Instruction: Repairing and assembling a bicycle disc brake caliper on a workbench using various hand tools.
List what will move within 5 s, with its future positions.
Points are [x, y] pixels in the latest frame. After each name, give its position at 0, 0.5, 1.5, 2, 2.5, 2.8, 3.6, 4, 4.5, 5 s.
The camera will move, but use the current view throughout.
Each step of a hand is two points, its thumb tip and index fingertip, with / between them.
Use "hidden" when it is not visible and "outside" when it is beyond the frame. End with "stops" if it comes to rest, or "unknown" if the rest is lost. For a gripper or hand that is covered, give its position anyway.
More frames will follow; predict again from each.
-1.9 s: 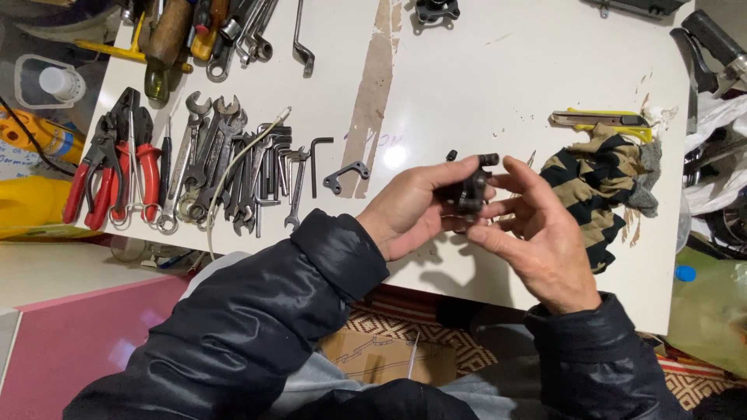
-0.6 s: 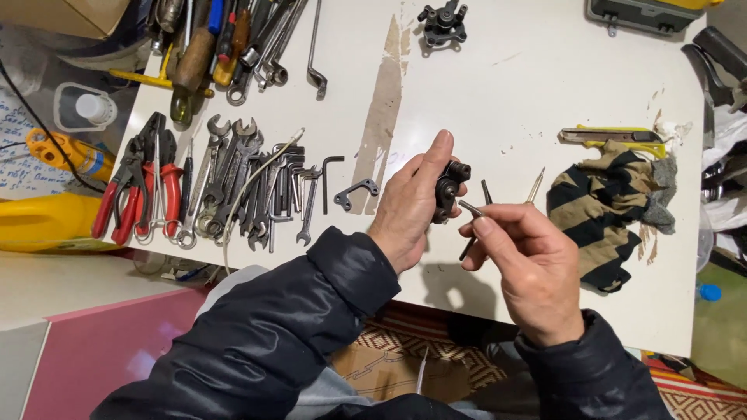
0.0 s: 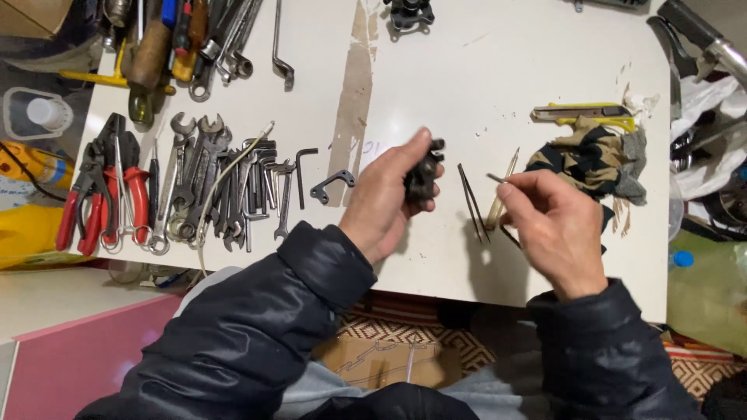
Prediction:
black disc brake caliper: [423, 173] [421, 176] [438, 176] [440, 164] [435, 158] [444, 162] [433, 157] [439, 160] [451, 166] [455, 170]
silver hex key: [500, 181] [534, 202] hidden hidden [543, 215] [531, 205] [508, 175] [481, 198] [493, 223] [488, 232]
black hex key: [509, 234] [509, 234] [478, 210] [481, 237] [459, 238] [469, 247] stops
left hand: [425, 131]/[429, 153] [421, 126]/[425, 157] [419, 138]/[449, 149] [440, 145]/[433, 141] [443, 147]/[434, 141] [452, 146]/[441, 155] [429, 131]/[441, 145] [454, 156]/[438, 153] [476, 187]/[457, 149] [478, 180]/[471, 159]
right hand: [503, 186]/[503, 182] [532, 210]/[540, 203] [487, 201]/[479, 186] [478, 222]/[478, 213] [462, 237]/[467, 232] [539, 217]/[545, 197] [516, 179]/[507, 173] [493, 187]/[482, 193] [504, 191]/[501, 207] [485, 225]/[481, 211]

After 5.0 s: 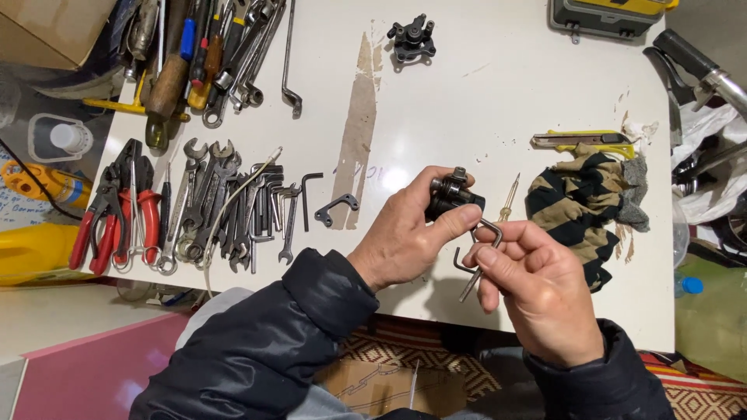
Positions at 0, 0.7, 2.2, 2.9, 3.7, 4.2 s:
black disc brake caliper: [453, 198] [444, 239] [444, 247] [443, 207] [444, 248] [446, 216]
silver hex key: [486, 259] [476, 241] [475, 250] [489, 250] [475, 252] [492, 249]
left hand: [474, 209]/[469, 187] [469, 205]/[465, 244] [469, 215]/[456, 255] [470, 217]/[469, 176] [468, 215]/[465, 249] [468, 212]/[469, 186]
right hand: [483, 252]/[479, 238] [493, 239]/[486, 224] [512, 256]/[484, 239] [496, 241]/[483, 237] [511, 249]/[483, 230] [503, 241]/[487, 238]

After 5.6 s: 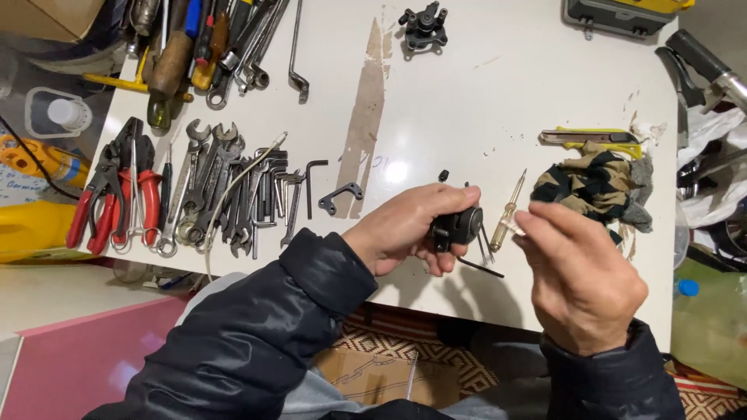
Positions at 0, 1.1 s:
silver hex key: [517, 232] [537, 215]
right hand: [520, 232]/[520, 216] [506, 240]/[505, 222]

